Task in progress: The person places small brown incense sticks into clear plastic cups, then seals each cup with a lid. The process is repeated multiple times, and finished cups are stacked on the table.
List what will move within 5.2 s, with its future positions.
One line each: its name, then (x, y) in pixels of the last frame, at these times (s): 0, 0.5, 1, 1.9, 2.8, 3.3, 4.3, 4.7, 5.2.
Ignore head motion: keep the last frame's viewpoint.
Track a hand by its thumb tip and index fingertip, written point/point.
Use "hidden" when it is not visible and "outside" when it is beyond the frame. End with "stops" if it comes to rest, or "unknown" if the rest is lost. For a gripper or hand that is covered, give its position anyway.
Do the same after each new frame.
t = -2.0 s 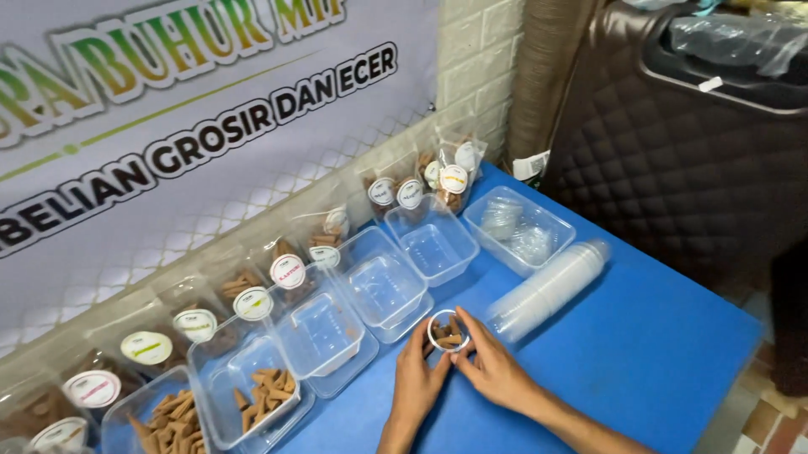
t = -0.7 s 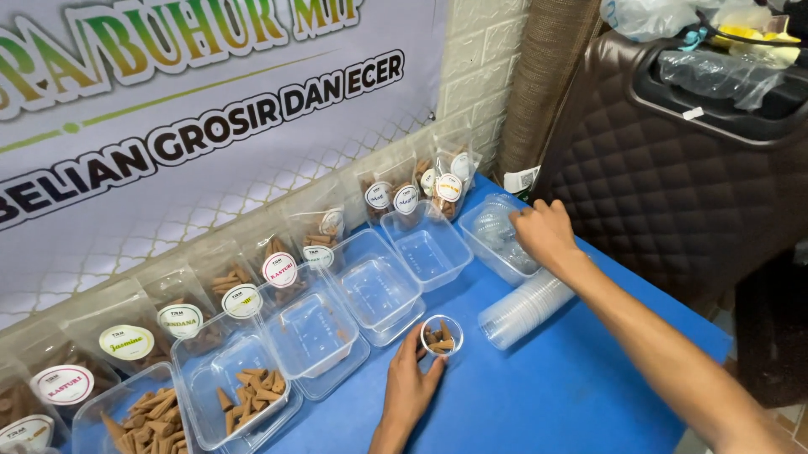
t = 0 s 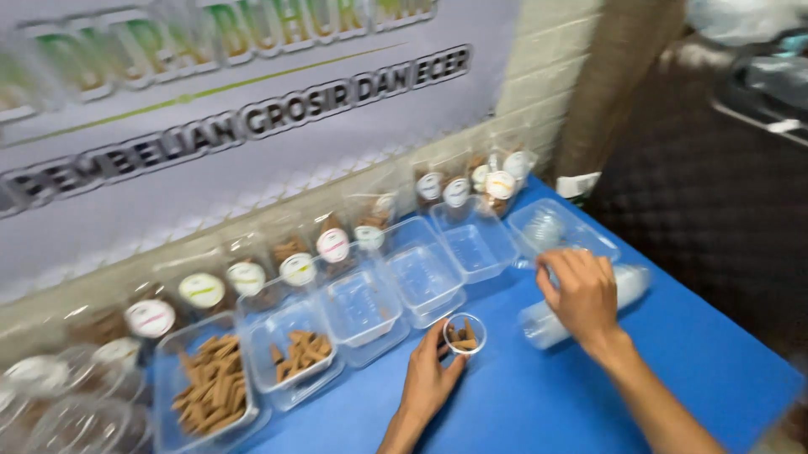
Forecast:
clear plastic cup of incense cones: (463, 335) (338, 406) (320, 413) stops
clear round plastic lid: (545, 272) (371, 384) (357, 433) (344, 437) (339, 443) stops
left hand: (465, 357)/(448, 319) (347, 430)/(314, 390) (337, 437)/(318, 416) (329, 432)/(324, 418) (333, 434)/(330, 437) (326, 438)/(324, 429) (335, 434)/(330, 437) (318, 438)/(315, 443) (334, 437)/(330, 437)
right hand: (545, 264)/(540, 263) (382, 372)/(381, 368) (363, 409)/(358, 408) (351, 412)/(342, 410) (344, 426)/(339, 422) (349, 422)/(343, 414) (344, 430)/(338, 424) (347, 423)/(341, 416) (344, 428)/(340, 423)

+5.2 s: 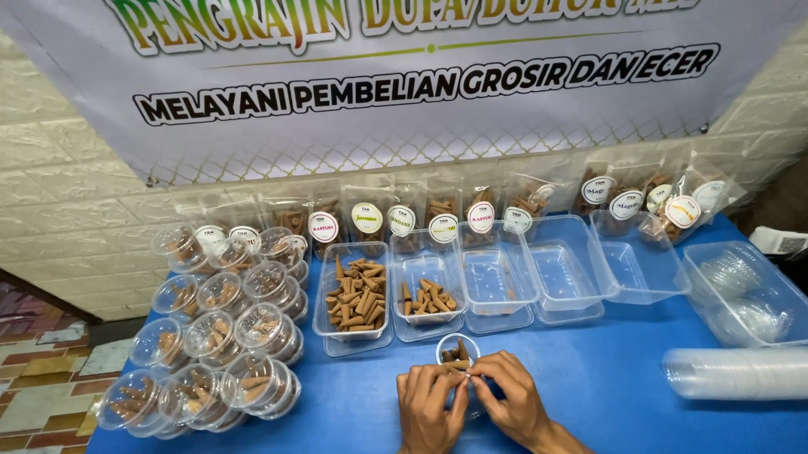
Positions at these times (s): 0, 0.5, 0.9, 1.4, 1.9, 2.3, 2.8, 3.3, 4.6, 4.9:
clear plastic cup of incense cones: (457, 353) (457, 353) (457, 353) (457, 353) (461, 363) (459, 370) (454, 374) (453, 367) (457, 372) (459, 374)
clear round plastic lid: (468, 393) (462, 389) (464, 390) (512, 345) (497, 351) (466, 360) (458, 367) stops
left hand: (465, 380)/(462, 380) (443, 373)/(442, 374) (455, 376)/(453, 375) (473, 384)/(429, 332) (474, 387)/(436, 331) (478, 391)/(437, 330) (469, 385)/(450, 351) (465, 380)/(444, 349) (459, 374)/(443, 351) (460, 377)/(457, 357)
right hand: (474, 377)/(471, 372) (478, 376)/(474, 367) (471, 383)/(468, 365) (522, 342)/(520, 342) (494, 347)/(493, 337) (483, 361)/(471, 347) (468, 380)/(454, 364) (468, 378)/(452, 360) (472, 372)/(458, 359) (471, 372)/(460, 359)

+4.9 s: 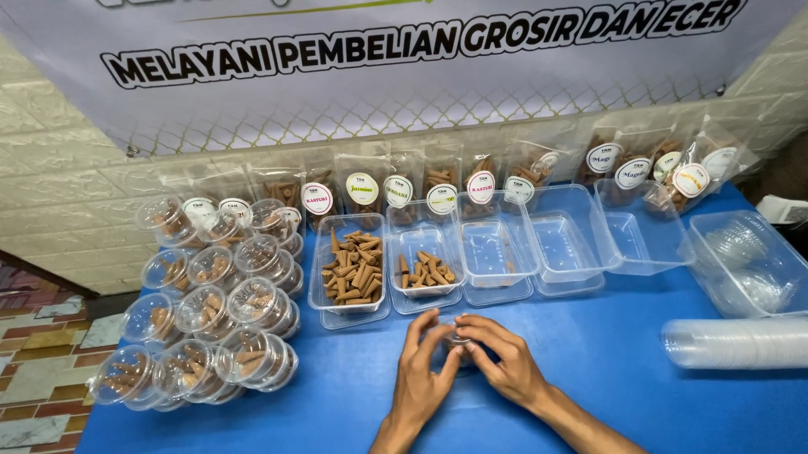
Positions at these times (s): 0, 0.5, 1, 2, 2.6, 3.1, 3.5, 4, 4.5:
clear plastic cup of incense cones: (456, 347) (460, 350) (461, 351) (463, 355) (463, 356) stops
clear round plastic lid: (454, 337) (460, 340) (460, 343) (463, 349) (463, 350) stops
left hand: (457, 349)/(454, 329) (453, 345)/(451, 328) (459, 348)/(454, 329) (449, 344)/(457, 333) (450, 347)/(455, 332) (456, 349)/(461, 337) (455, 348)/(462, 340) stops

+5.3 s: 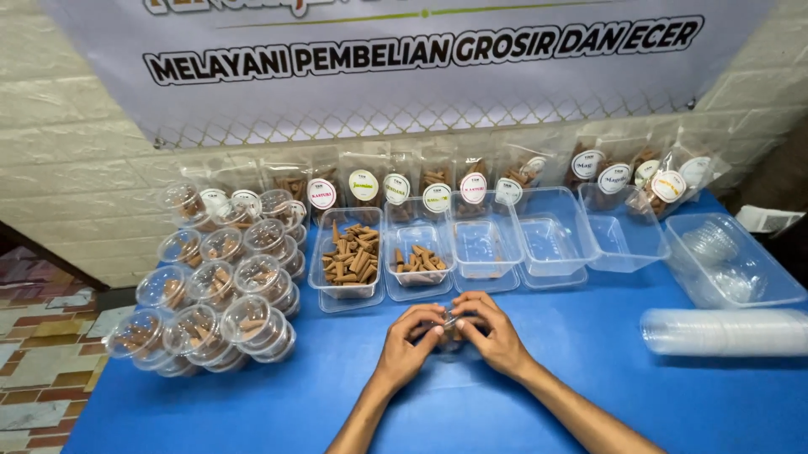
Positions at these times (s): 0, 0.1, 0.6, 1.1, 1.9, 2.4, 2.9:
clear plastic cup of incense cones: (448, 333) (448, 335) (443, 327) (438, 326) (437, 324) (323, 252) (214, 191)
clear round plastic lid: (448, 327) (448, 329) (442, 323) (438, 322) (437, 320) (322, 247) (212, 186)
left hand: (440, 329)/(444, 324) (441, 329)/(442, 327) (443, 333)/(433, 318) (443, 341)/(432, 315) (436, 337)/(431, 308) (327, 270)/(318, 244) (215, 199)/(214, 189)
right hand: (460, 322)/(452, 315) (458, 326)/(451, 316) (455, 331)/(453, 319) (454, 338)/(454, 320) (448, 342)/(455, 324) (347, 269)/(337, 240) (227, 203)/(218, 183)

